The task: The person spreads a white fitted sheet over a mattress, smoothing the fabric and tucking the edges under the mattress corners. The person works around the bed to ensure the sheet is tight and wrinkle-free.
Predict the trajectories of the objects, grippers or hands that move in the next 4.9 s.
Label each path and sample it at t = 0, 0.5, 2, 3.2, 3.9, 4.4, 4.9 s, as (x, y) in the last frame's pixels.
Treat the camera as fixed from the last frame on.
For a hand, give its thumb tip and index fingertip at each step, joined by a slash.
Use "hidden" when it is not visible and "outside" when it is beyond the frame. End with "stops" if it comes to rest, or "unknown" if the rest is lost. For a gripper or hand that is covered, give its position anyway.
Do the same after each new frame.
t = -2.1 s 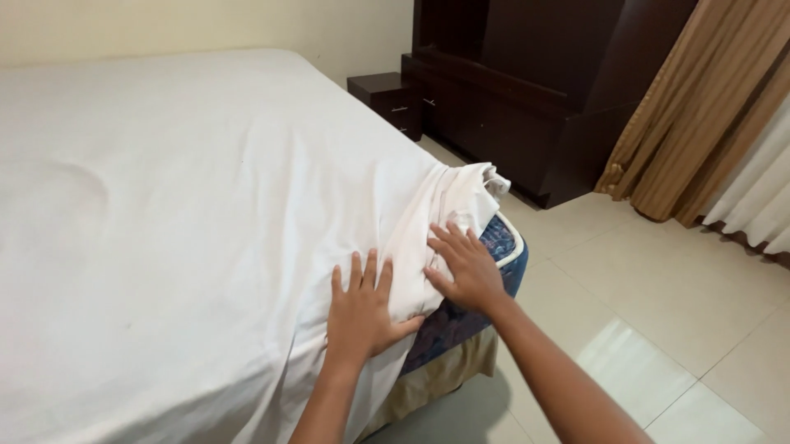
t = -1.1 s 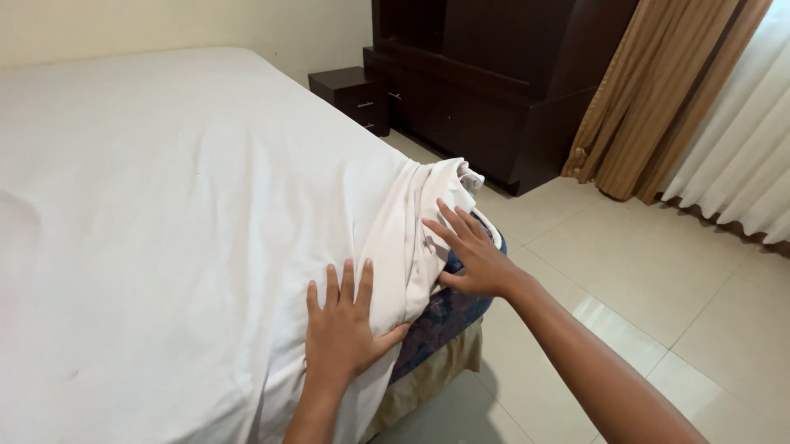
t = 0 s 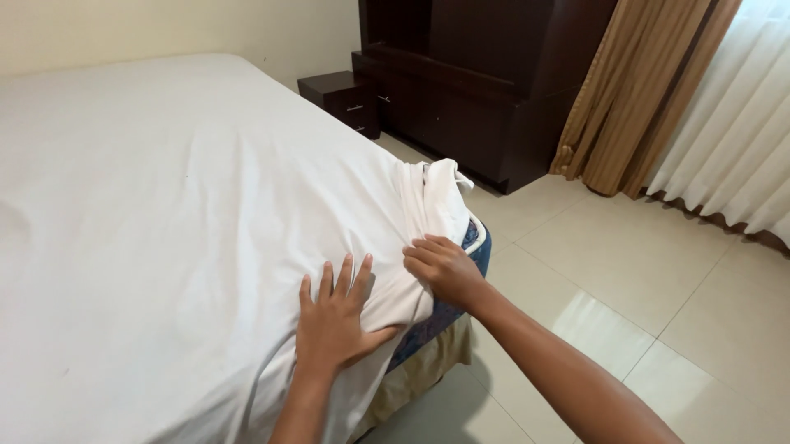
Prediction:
white bed sheet: (173, 228) (186, 231) (225, 225) (217, 224) (224, 225) (219, 231) (208, 243)
left hand: (399, 328)/(366, 256) (404, 329)/(372, 262) (402, 321)/(376, 263) (441, 307)/(453, 270) (438, 314)/(440, 282) (435, 315)/(436, 284) (432, 295)/(430, 268)
right hand: (413, 265)/(409, 261) (448, 284)/(433, 274) (499, 333)/(478, 311) (472, 282)/(468, 247) (519, 320)/(506, 299) (499, 357)/(482, 285) (446, 295)/(436, 270)

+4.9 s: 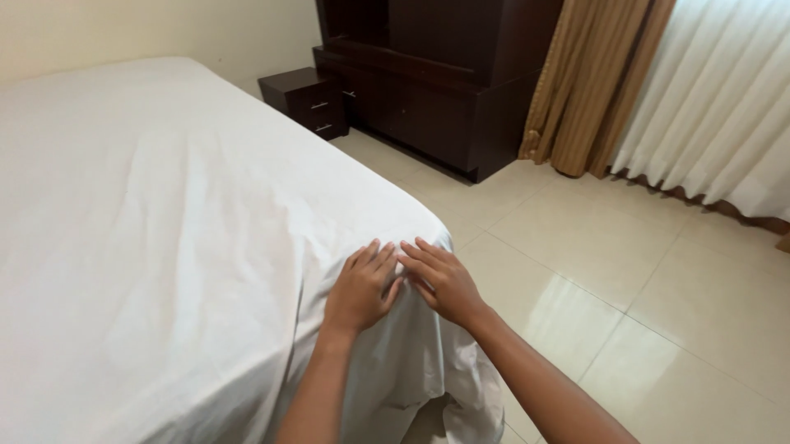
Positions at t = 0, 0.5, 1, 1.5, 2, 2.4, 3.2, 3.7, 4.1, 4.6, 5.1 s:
white bed sheet: (167, 241) (159, 243) (172, 235) (167, 239) (138, 238) (149, 232) (163, 228) (158, 233) (144, 242) (142, 241) (123, 247)
left hand: (398, 280)/(395, 254) (400, 272)/(398, 256) (404, 271)/(401, 253) (398, 266)/(399, 253) (398, 274)/(404, 254) (401, 272)/(406, 256) (412, 280)/(409, 254) (402, 261)/(399, 243) (367, 299)/(363, 275) (366, 281)/(365, 274) (346, 302)/(336, 278)
right hand: (411, 279)/(400, 256) (410, 270)/(403, 258) (414, 268)/(407, 259) (413, 262)/(403, 253) (418, 264)/(412, 258) (429, 257)/(425, 239) (440, 244)/(439, 235) (404, 284)/(398, 244) (405, 269)/(393, 245) (381, 279)/(377, 274) (384, 270)/(375, 263)

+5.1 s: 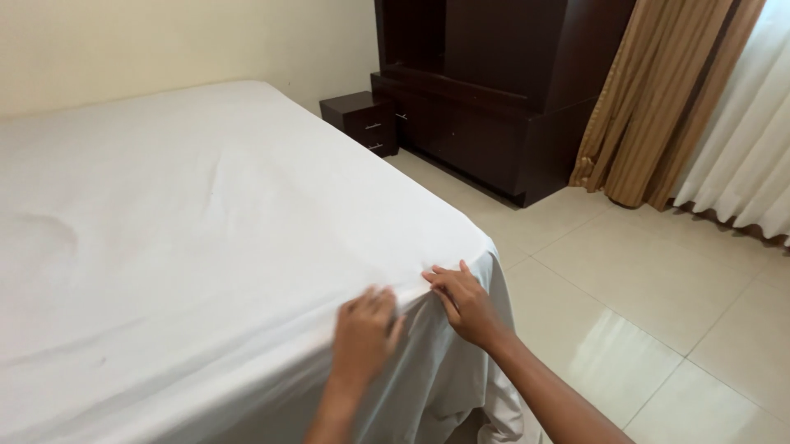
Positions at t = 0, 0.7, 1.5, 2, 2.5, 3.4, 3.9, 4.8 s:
white bed sheet: (210, 249) (193, 256) (160, 269) (160, 268) (148, 272) (131, 278) (130, 285) (119, 278)
left hand: (400, 317)/(391, 292) (377, 319)/(376, 309) (321, 339)/(320, 324) (324, 348)/(322, 335) (260, 377)/(265, 356) (206, 406)/(214, 387) (191, 366)/(182, 353) (192, 370)/(173, 335)
right hand: (438, 288)/(429, 280) (403, 321)/(396, 286) (386, 312)/(372, 301) (340, 342)/(321, 324) (342, 336)/(323, 320) (298, 358)/(277, 344) (292, 359)/(285, 341) (262, 312)/(263, 286)

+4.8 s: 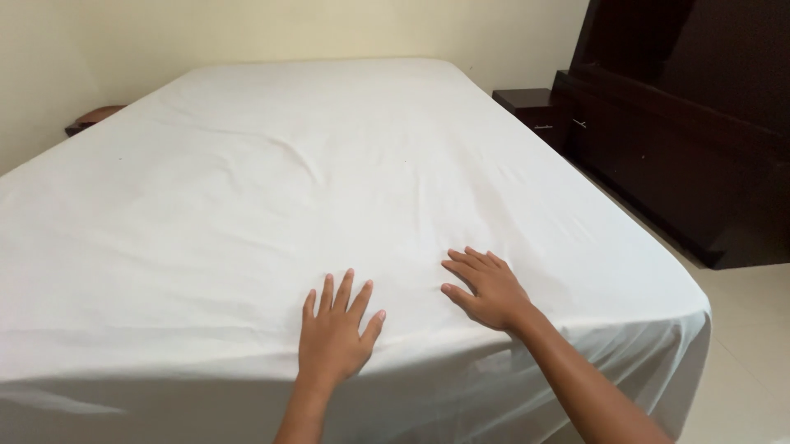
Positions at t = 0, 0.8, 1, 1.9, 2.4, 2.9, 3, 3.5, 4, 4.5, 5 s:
white bed sheet: (346, 220) (315, 220) (300, 220) (265, 240) (256, 249) (254, 256) (252, 256) (242, 252) (232, 255) stops
left hand: (380, 316)/(369, 280) (322, 330)/(305, 292) (277, 345)/(257, 305) (256, 348)/(257, 337) (214, 368)/(212, 345) (209, 372)/(210, 357) (208, 373)/(210, 356) (150, 394)/(150, 364) (144, 393)/(150, 382) (160, 427)/(133, 383) (128, 418)/(138, 394)
right hand: (444, 287)/(445, 263) (330, 342)/(334, 291) (300, 337)/(304, 296) (282, 349)/(281, 325) (285, 352)/(272, 332) (280, 360)/(273, 342) (263, 372)/(258, 343) (214, 376)/(206, 355) (211, 389)/(202, 371) (208, 388)/(202, 362) (198, 405)/(192, 361)

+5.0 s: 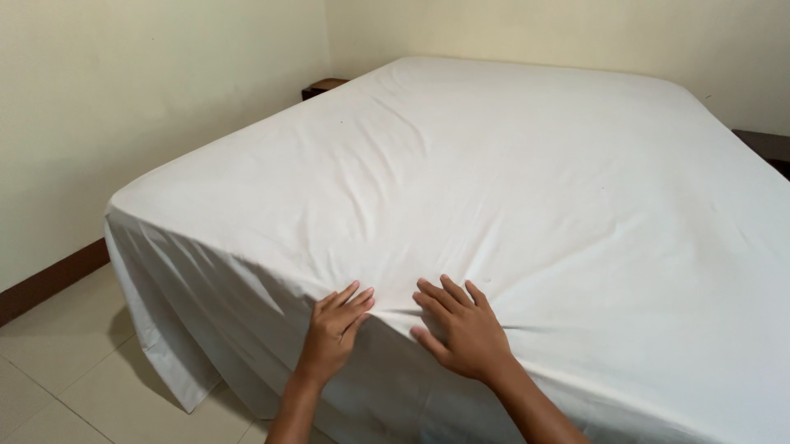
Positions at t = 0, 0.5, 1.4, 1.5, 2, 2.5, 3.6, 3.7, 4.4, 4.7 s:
left hand: (366, 314)/(376, 300) (363, 312)/(370, 301) (398, 330)/(410, 312) (398, 329)/(409, 310) (415, 340)/(416, 304) (414, 334)/(425, 320) (363, 318)/(371, 303) (363, 319)/(372, 303) (370, 314)/(376, 299) (390, 272)/(381, 266)
right hand: (417, 330)/(419, 295) (412, 337)/(396, 303) (452, 359)/(435, 314) (465, 352)/(451, 309) (460, 354)/(445, 322) (457, 357)/(445, 322) (434, 344)/(419, 309) (431, 346)/(420, 309) (424, 332)/(417, 303) (426, 333)/(414, 307)

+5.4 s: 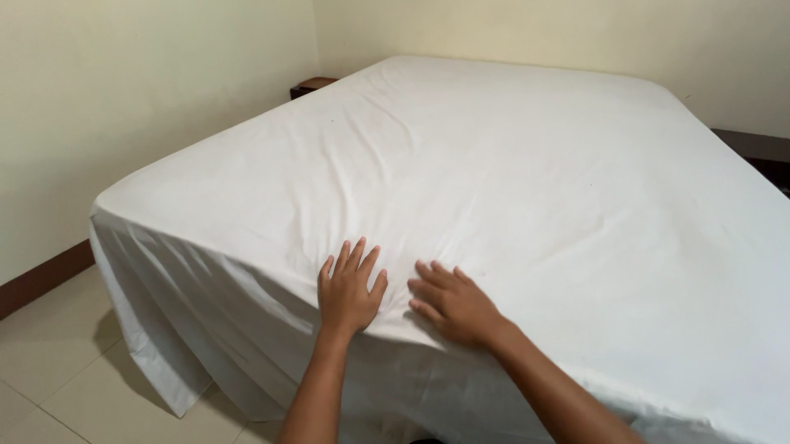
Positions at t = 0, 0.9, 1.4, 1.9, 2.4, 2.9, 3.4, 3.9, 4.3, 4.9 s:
white bed sheet: (457, 217) (443, 203) (446, 184) (466, 142) (423, 182) (413, 203) (404, 198) (406, 202) stops
left hand: (383, 273)/(376, 248) (385, 258)/(369, 232) (394, 252)/(378, 226) (440, 246)/(420, 220) (419, 289)/(403, 256) (399, 304)/(385, 271) (397, 319)/(383, 283) (400, 327)/(385, 292) (402, 319)/(386, 286) (366, 268)/(367, 246)
right hand: (414, 305)/(412, 282) (414, 294)/(422, 261) (413, 264)/(430, 230) (465, 241)/(475, 214) (450, 283)/(458, 249) (434, 298)/(445, 261) (432, 305)/(442, 267) (436, 314)/(444, 277) (438, 319)/(447, 280) (443, 319)/(448, 285)

